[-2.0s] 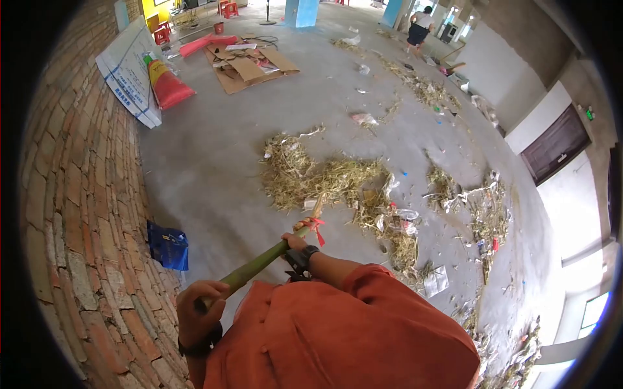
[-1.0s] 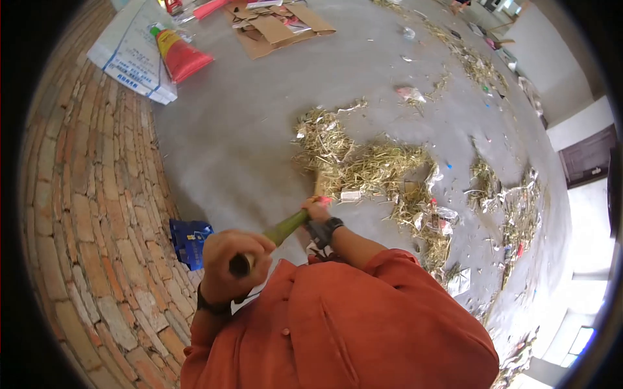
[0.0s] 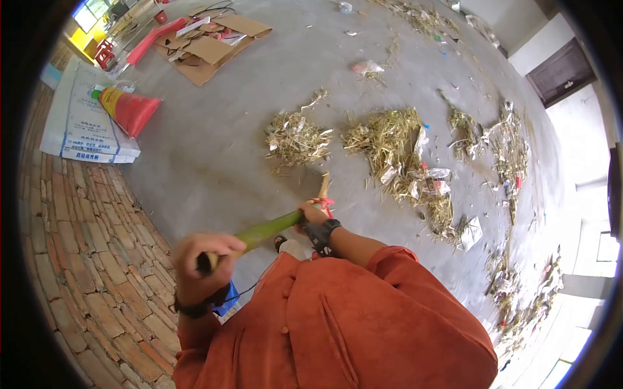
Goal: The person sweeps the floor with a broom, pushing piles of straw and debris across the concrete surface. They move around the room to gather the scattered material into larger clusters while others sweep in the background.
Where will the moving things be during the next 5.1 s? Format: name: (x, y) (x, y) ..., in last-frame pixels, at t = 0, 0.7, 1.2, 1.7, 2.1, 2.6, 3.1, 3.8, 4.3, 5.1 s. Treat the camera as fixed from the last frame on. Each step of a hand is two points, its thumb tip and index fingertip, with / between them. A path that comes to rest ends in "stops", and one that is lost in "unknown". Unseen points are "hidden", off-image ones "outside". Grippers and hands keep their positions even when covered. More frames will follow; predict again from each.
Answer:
broom with green bamboo handle: (297, 216) (276, 210) (276, 212) (321, 196) (325, 207) (346, 187) (268, 197) (194, 207) (218, 146) (244, 94)
small pile of straw: (297, 138) (297, 138) (297, 138) (296, 142) (296, 137) (296, 137) (296, 137) (296, 137) (296, 137) (321, 89)
left hand: (231, 254)/(222, 252) (213, 279)/(197, 279) (250, 258)/(243, 252) (212, 236)/(206, 224) (253, 150)/(256, 141) (297, 262)/(296, 244) (170, 263)/(154, 256) (115, 293)/(112, 283) (175, 136)/(162, 122) (155, 97)/(153, 92)
right hand: (296, 206)/(298, 212) (277, 196)/(275, 205) (279, 195)/(276, 201) (331, 180)/(326, 187) (328, 203)/(318, 205) (350, 168)/(348, 173) (278, 177)/(277, 180) (213, 197)/(212, 203) (232, 154)/(233, 163) (261, 106)/(260, 110)

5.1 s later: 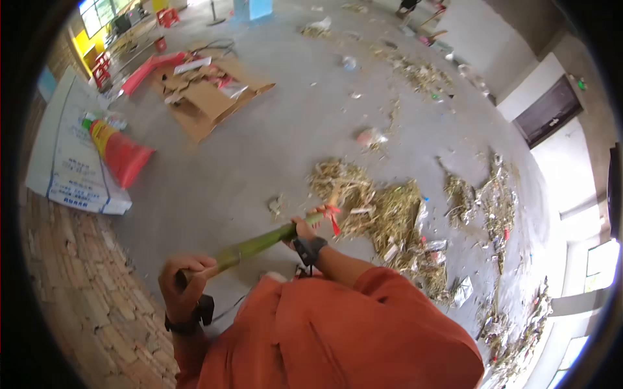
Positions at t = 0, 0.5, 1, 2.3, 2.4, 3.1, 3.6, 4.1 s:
broom with green bamboo handle: (288, 231) (224, 249) (298, 228) (259, 237) (280, 230) (258, 219) (249, 218) (253, 219)
left hand: (201, 273)/(197, 269) (202, 286)/(189, 277) (201, 252)/(200, 250) (242, 274)/(237, 271) (246, 264)/(244, 260) (239, 250)/(234, 248) (231, 239)/(230, 238) (241, 242)/(237, 242)
right hand: (290, 218)/(289, 223) (226, 240)/(227, 245) (310, 218)/(305, 225) (268, 229)/(265, 232) (287, 219)/(286, 227) (291, 232)/(287, 235) (368, 309)/(363, 299) (356, 320)/(360, 303)

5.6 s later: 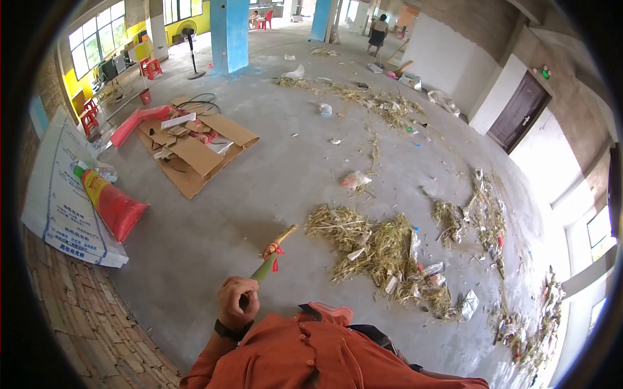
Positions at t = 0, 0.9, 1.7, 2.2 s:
broom with green bamboo handle: (266, 266) (252, 273) (255, 264) (255, 263)
left hand: (253, 289)/(250, 289) (252, 293)/(248, 290) (240, 280)/(236, 280) (236, 279)/(234, 278)
right hand: (383, 353)/(385, 335) (391, 336)/(389, 329) (413, 342)/(411, 344) (365, 318)/(363, 318)

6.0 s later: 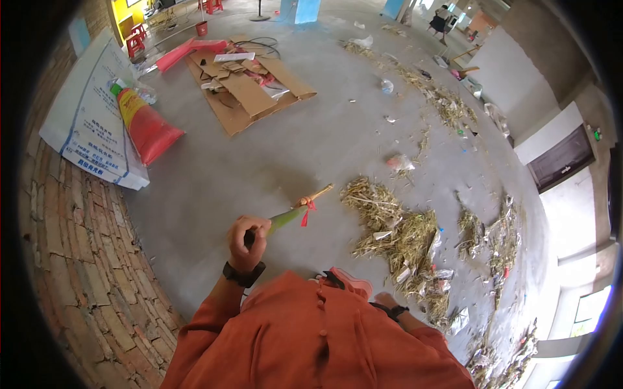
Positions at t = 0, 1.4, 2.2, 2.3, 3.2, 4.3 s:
broom with green bamboo handle: (287, 217) (282, 118) (346, 109) (339, 95) (355, 121) (341, 110)
small pile of straw: (371, 201) (371, 201) (390, 125) (400, 124) stops
left hand: (261, 227)/(258, 226) (285, 92)/(277, 88) (303, 57)/(297, 65) (301, 41)/(297, 49) (314, 69)/(308, 73) (341, 69)/(335, 71)
right hand: (370, 303)/(375, 301) (260, 157)/(260, 151) (335, 142)/(342, 140) (323, 130)/(329, 128) (344, 148)/(350, 146) (326, 144)/(329, 139)

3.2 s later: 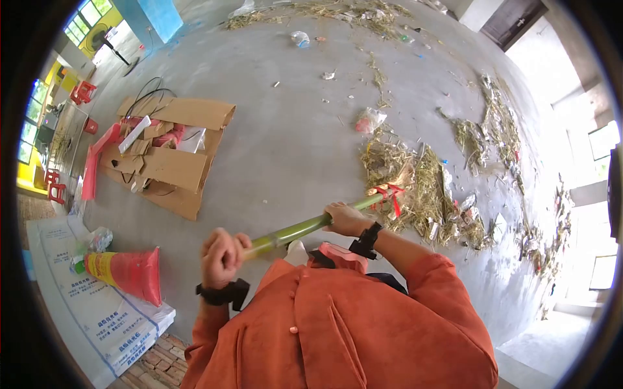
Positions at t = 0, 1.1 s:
broom with green bamboo handle: (325, 220) (303, 241)
left hand: (223, 237)/(225, 255) (280, 295)/(274, 300)
right hand: (327, 230)/(330, 219) (306, 244)/(303, 232)

